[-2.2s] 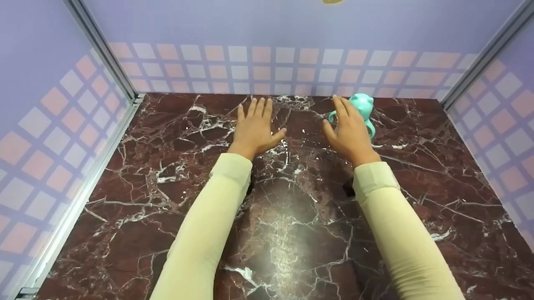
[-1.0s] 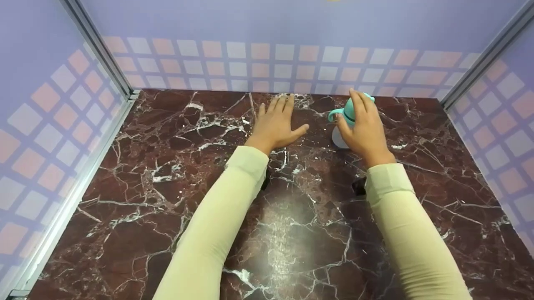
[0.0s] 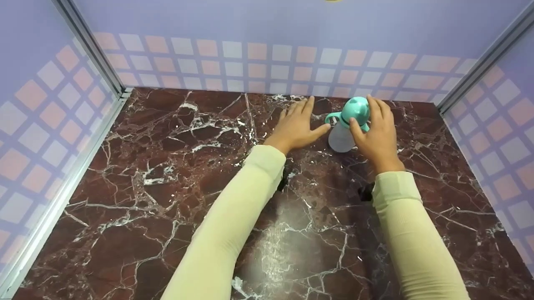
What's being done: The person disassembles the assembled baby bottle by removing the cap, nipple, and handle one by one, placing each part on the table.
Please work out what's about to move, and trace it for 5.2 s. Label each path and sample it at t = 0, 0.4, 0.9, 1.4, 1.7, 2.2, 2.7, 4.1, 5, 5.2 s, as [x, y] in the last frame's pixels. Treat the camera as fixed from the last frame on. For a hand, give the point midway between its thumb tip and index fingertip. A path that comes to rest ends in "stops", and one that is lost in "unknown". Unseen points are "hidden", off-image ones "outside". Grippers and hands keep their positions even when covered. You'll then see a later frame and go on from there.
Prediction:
mint green bottle cap with ears: [356, 109] [356, 109] [356, 109] [356, 109] [356, 109] [357, 109] [357, 107] [343, 117] [311, 124] [304, 125]
clear baby bottle with mint handles: [344, 133] [344, 133] [344, 133] [344, 133] [344, 133] [345, 130] [346, 131] [331, 145] [300, 154] [293, 155]
right hand: [355, 104] [359, 104] [361, 105] [360, 105] [358, 104] [356, 104] [353, 103] [338, 112] [308, 119] [301, 120]

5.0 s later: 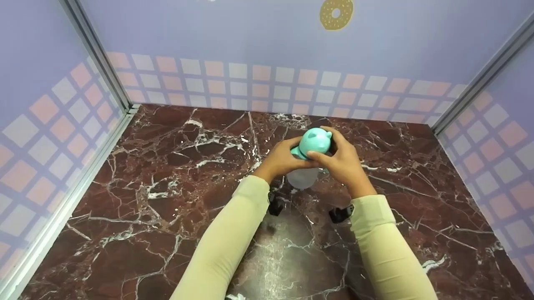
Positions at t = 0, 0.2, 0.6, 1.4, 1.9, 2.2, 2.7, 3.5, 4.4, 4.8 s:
mint green bottle cap with ears: [315, 142] [309, 143] [291, 147] [282, 151] [281, 151] [285, 151] [285, 152] [287, 156] stops
clear baby bottle with mint handles: [305, 169] [300, 170] [285, 173] [276, 177] [276, 177] [279, 177] [279, 178] [280, 181] stops
left hand: [314, 150] [309, 151] [292, 154] [283, 159] [282, 159] [286, 160] [286, 161] [288, 167] [288, 170] [288, 172]
right hand: [311, 136] [305, 137] [287, 141] [273, 145] [273, 146] [276, 147] [277, 148] [280, 152] [281, 155] [282, 156]

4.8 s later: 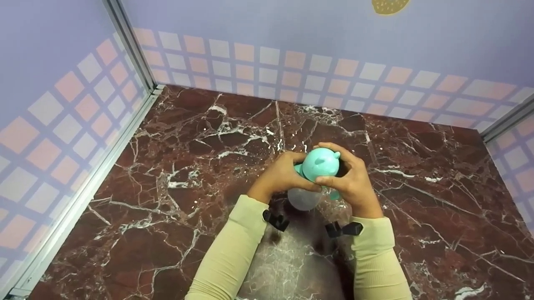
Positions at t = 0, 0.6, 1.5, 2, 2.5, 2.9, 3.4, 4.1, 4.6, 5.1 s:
mint green bottle cap with ears: [321, 164] [322, 166] [329, 165] [337, 164] [341, 161] [350, 158] [352, 154] [356, 153] [358, 153] [361, 156]
clear nipple with teal screw ring: hidden hidden [311, 175] [313, 172] [314, 170] [314, 168] stops
right hand: [314, 159] [316, 161] [323, 160] [331, 159] [337, 156] [344, 153] [347, 150] [351, 147] [354, 146] [355, 151]

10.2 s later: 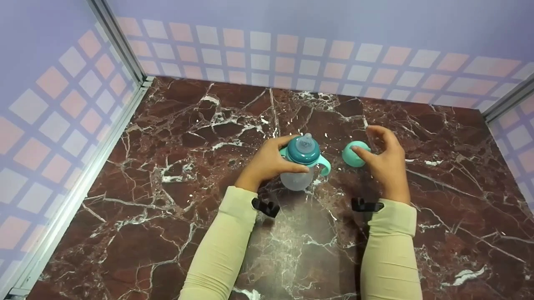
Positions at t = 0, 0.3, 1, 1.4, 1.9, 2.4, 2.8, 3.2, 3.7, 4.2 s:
right hand: [357, 135] [356, 134] [346, 137] [344, 138] [336, 139] [323, 142] [315, 144] [310, 143] [306, 144] [303, 145]

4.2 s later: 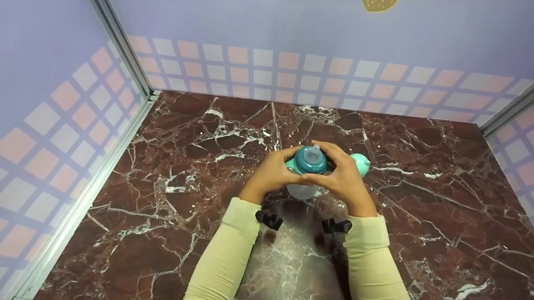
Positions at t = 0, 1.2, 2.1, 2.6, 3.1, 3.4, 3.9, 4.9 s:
left hand: [310, 161] [310, 166] [309, 169] [309, 173] [310, 174] [311, 173] [311, 166] [312, 171]

